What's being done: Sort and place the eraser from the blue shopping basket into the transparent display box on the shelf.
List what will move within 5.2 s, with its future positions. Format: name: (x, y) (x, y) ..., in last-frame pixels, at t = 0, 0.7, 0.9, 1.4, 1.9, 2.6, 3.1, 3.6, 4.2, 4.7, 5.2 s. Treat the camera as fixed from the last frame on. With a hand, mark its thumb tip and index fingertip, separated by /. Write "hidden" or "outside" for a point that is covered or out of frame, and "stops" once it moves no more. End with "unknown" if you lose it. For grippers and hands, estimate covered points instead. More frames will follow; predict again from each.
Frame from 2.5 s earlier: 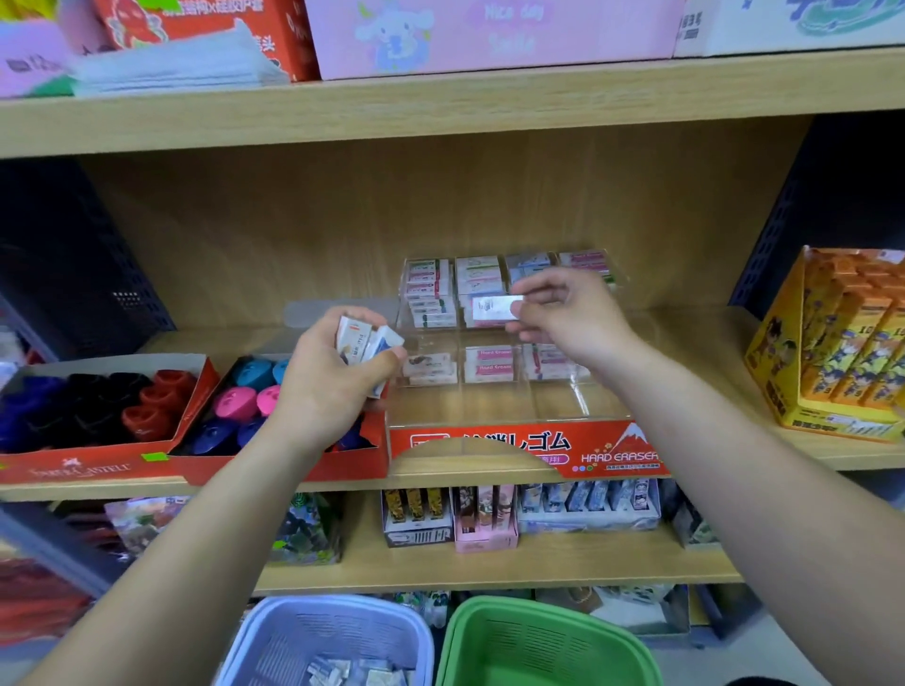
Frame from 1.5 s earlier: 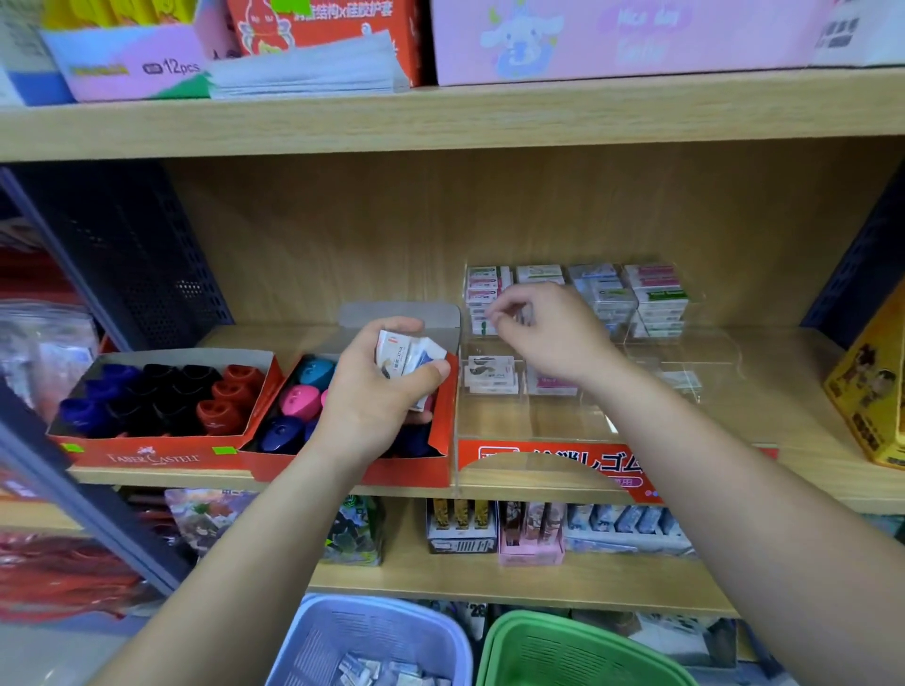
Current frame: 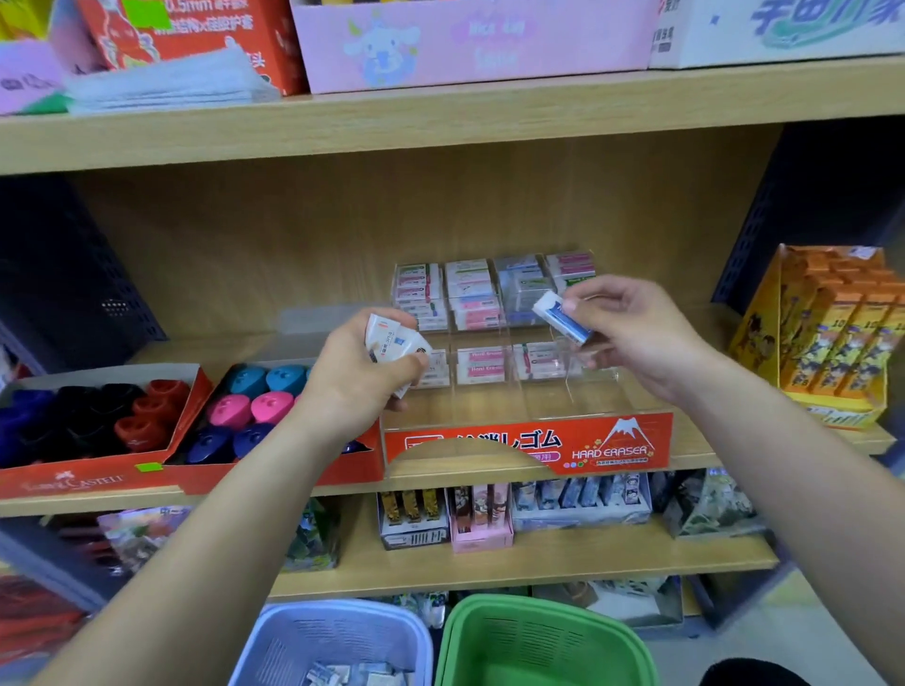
handful of small sleeved erasers: (394, 344) (371, 334) (370, 336) (381, 336) (381, 351) (411, 345) (416, 330) (334, 329) (330, 345) (337, 343) (329, 350)
white eraser with blue sleeve: (561, 317) (467, 324) (473, 334) hidden hidden (478, 338) stops
white eraser with dark picture: hidden hidden hidden hidden (433, 349) (564, 321) (537, 304) (418, 336) (429, 342) stops
white eraser with blue stripe: hidden hidden hidden hidden hidden hidden hidden hidden hidden (368, 348) (389, 352)
left hand: (423, 356)/(415, 325) (395, 350)/(387, 321) (394, 351)/(384, 322) (426, 349)/(410, 316) (420, 352)/(412, 328) (438, 357)/(430, 323) (438, 342)/(426, 310) (358, 335)/(338, 312) (356, 351)/(337, 336) (376, 349)/(364, 328) (367, 347)/(362, 331)
right hand: (561, 307)/(559, 303) (470, 311)/(475, 311) (475, 311)/(480, 314) (422, 335)/(414, 327) (437, 328)/(433, 328) (571, 325)/(561, 292) (546, 308)/(542, 293) (419, 328)/(420, 323) (424, 320)/(420, 331) (374, 333)/(369, 334) (399, 326)/(396, 336)

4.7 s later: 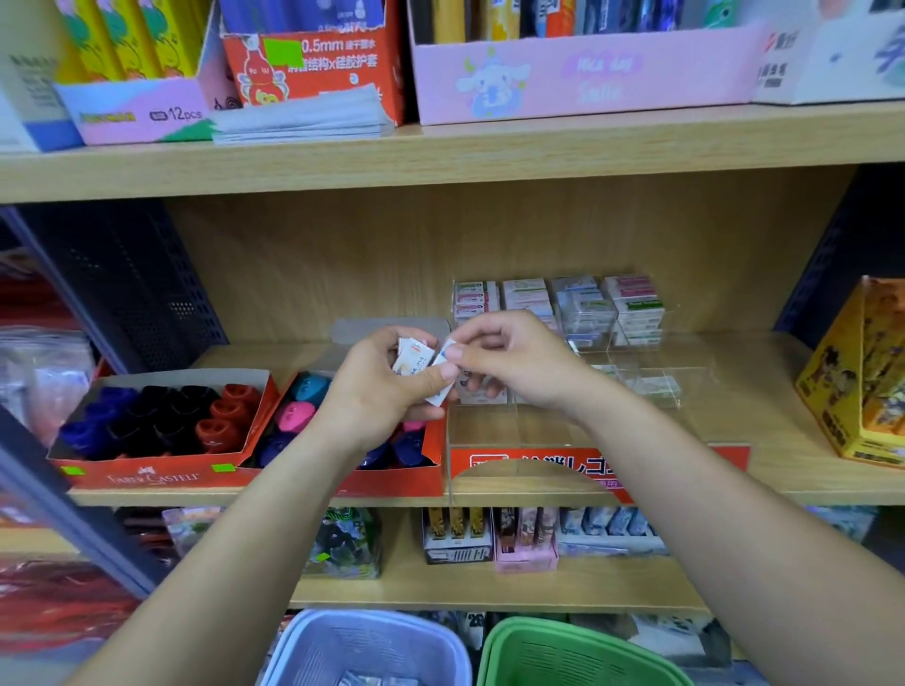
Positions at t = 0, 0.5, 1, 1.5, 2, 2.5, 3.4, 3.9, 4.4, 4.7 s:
handful of small sleeved erasers: (413, 358) (408, 365) (441, 377) (454, 387) (438, 382) (471, 355) (506, 351) hidden hidden hidden
white eraser with blue stripe: (444, 365) (466, 370) (505, 375) (504, 381) (593, 343) (610, 345) (601, 358) hidden hidden hidden
white eraser with dark picture: hidden hidden hidden hidden hidden hidden hidden (548, 347) (559, 334) (529, 329)
white eraser with pink sleeve: hidden hidden hidden hidden hidden hidden hidden (533, 349) (482, 360) (430, 363)
left hand: (451, 366)/(437, 345) (445, 364)/(437, 348) (481, 384)/(468, 366) (492, 407)/(480, 379) (475, 386)/(462, 375) (487, 374)/(484, 331) (528, 374)/(506, 339) (544, 369)/(532, 333) (486, 363)/(479, 340) (431, 368)/(427, 356)
right hand: (449, 350)/(443, 351) (475, 345)/(471, 354) (501, 384)/(494, 367) (511, 382)/(510, 361) (592, 336)/(591, 327) (621, 332)/(626, 327) (604, 317)/(594, 316) (567, 351)/(564, 341) (583, 341)/(588, 325) (548, 335)/(551, 318)

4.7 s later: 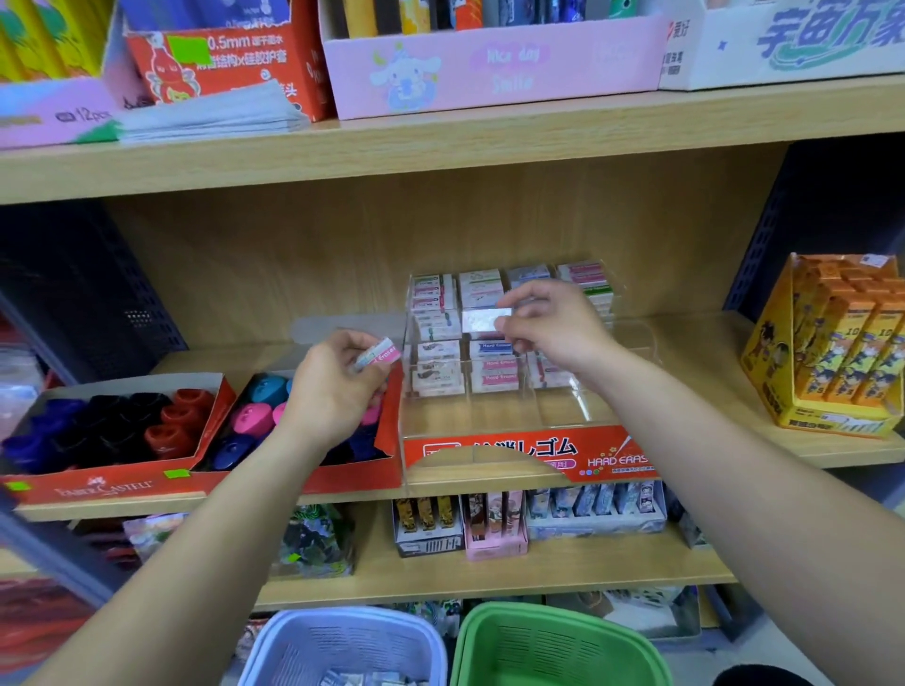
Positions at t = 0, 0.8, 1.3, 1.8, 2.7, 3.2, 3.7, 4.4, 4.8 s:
white eraser with dark picture: (486, 320) hidden hidden (442, 351) (442, 351) hidden hidden hidden hidden
white eraser with pink sleeve: (376, 356) (387, 343) (450, 344) (492, 345) (471, 387) hidden hidden hidden hidden
left hand: (384, 362)/(379, 351) (381, 353)/(377, 338) (435, 352)/(436, 334) (456, 386)/(445, 352) (311, 557)/(311, 539) outside outside outside outside
right hand: (499, 324)/(501, 307) (415, 344)/(402, 336) (466, 339)/(455, 325) (495, 337)/(493, 334) (370, 513)/(368, 486) outside outside outside outside

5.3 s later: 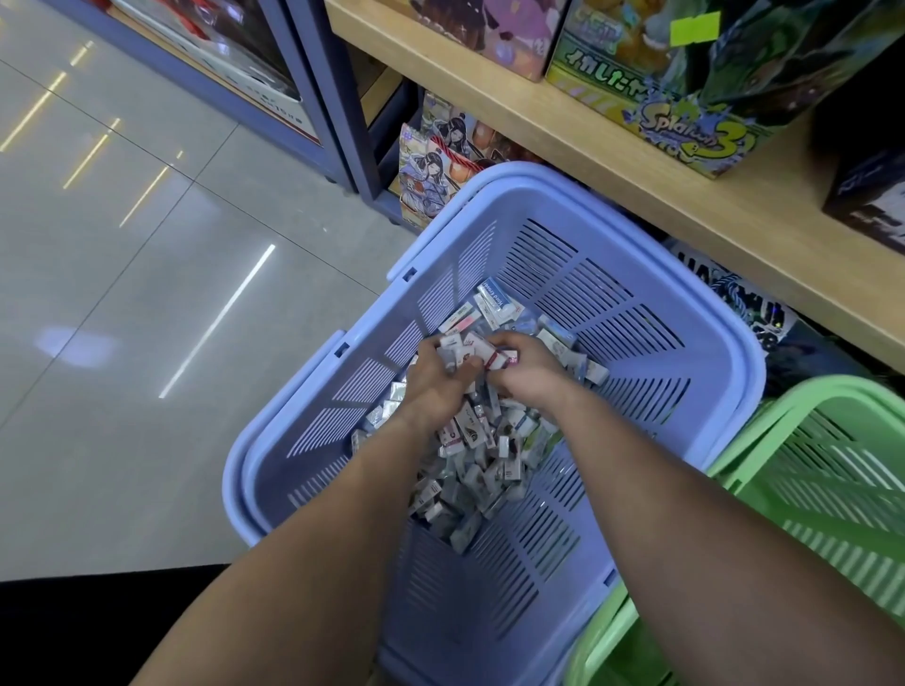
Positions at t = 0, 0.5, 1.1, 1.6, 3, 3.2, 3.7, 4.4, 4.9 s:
handful of small sleeved erasers: (470, 352) (464, 341) (598, 310) (738, 401) (902, 546) outside hidden hidden hidden
white eraser with red stripe: hidden hidden (719, 326) (816, 449) (869, 520) outside hidden hidden hidden
left hand: (478, 356)/(448, 342) (481, 340)/(446, 335) (672, 333)/(601, 322) outside/(741, 391) outside/(882, 450) unknown
right hand: (479, 375)/(478, 346) (485, 338)/(480, 330) (708, 364)/(735, 338) (872, 563)/(860, 511) outside outside unknown

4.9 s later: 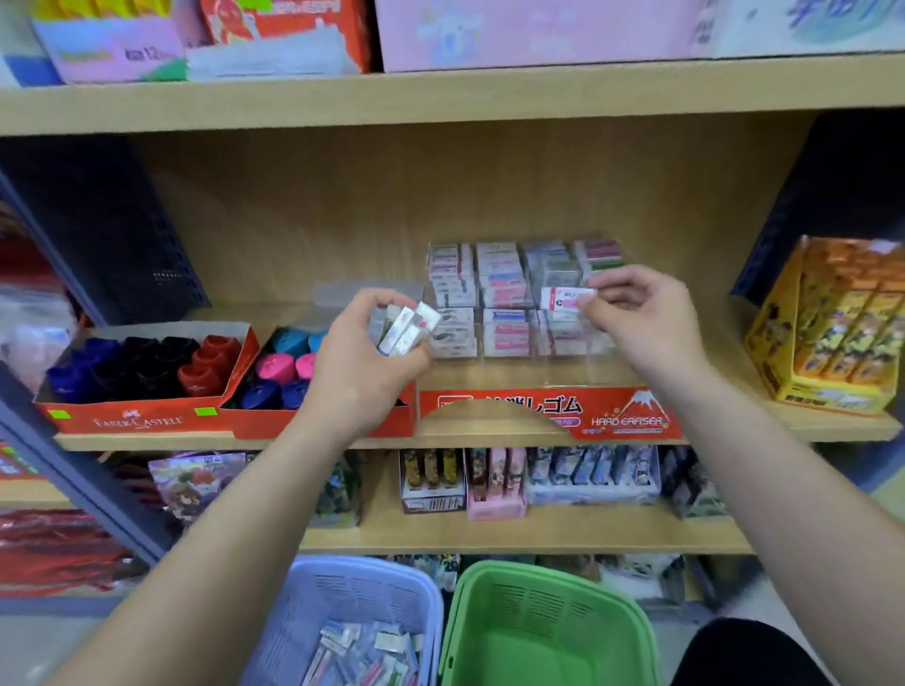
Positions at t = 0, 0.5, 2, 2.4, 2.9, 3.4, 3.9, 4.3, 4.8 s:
handful of small sleeved erasers: (406, 328) (476, 276) (448, 292) (419, 295) (411, 296) (415, 288) (424, 289) (425, 297) (444, 294)
white eraser with red stripe: (567, 298) (556, 311) hidden (561, 323) stops
white eraser with pink sleeve: hidden hidden (547, 292) (528, 291) (500, 309) (506, 314) stops
pale blue wrapped eraser: hidden hidden hidden hidden hidden hidden (473, 302) (481, 301) (572, 277)
left hand: (429, 346)/(415, 313) (491, 295)/(485, 264) (474, 305)/(454, 275) (444, 307)/(429, 281) (433, 311)/(420, 281) (444, 300)/(427, 270) (458, 305)/(443, 275) (458, 312)/(444, 287) (475, 306)/(450, 274)
right hand: (578, 300)/(586, 286) (565, 300)/(558, 296) (555, 294)/(550, 269) (522, 297)/(534, 272) (496, 308)/(491, 298) (483, 280)/(476, 279) (487, 288)/(477, 274) (494, 290)/(475, 275) (584, 271)/(589, 262)

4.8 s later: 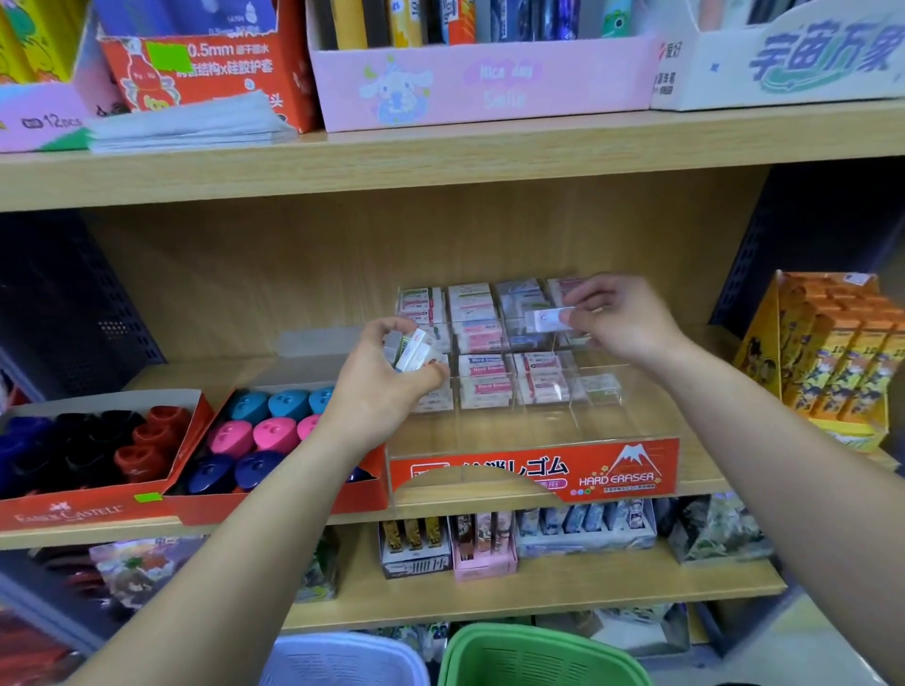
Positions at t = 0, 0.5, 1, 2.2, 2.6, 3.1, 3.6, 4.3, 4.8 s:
handful of small sleeved erasers: (413, 351) (436, 343) (429, 343) (422, 354) (476, 354) (490, 339) (469, 348) (427, 349) (387, 349)
pale blue wrapped eraser: (549, 320) (532, 346) (529, 348) (538, 351) stops
white sleeved eraser: hidden hidden hidden (521, 329) (613, 329) (591, 355) hidden hidden hidden
white eraser with dark picture: hidden hidden hidden hidden hidden hidden (510, 349) (550, 326) (496, 333)
left hand: (447, 363)/(418, 329) (464, 351)/(443, 327) (456, 359)/(440, 327) (463, 366)/(450, 342) (505, 384)/(490, 339) (513, 353)/(493, 338) (522, 353)/(520, 338) (451, 351)/(441, 341) (400, 362)/(406, 351)
right hand: (561, 314)/(566, 305) (538, 337)/(541, 332) (541, 332)/(537, 334) (540, 330)/(534, 310) (622, 318)/(623, 311) (598, 331)/(594, 332) (528, 344)/(527, 342) (557, 327)/(551, 307) (508, 334)/(507, 317)

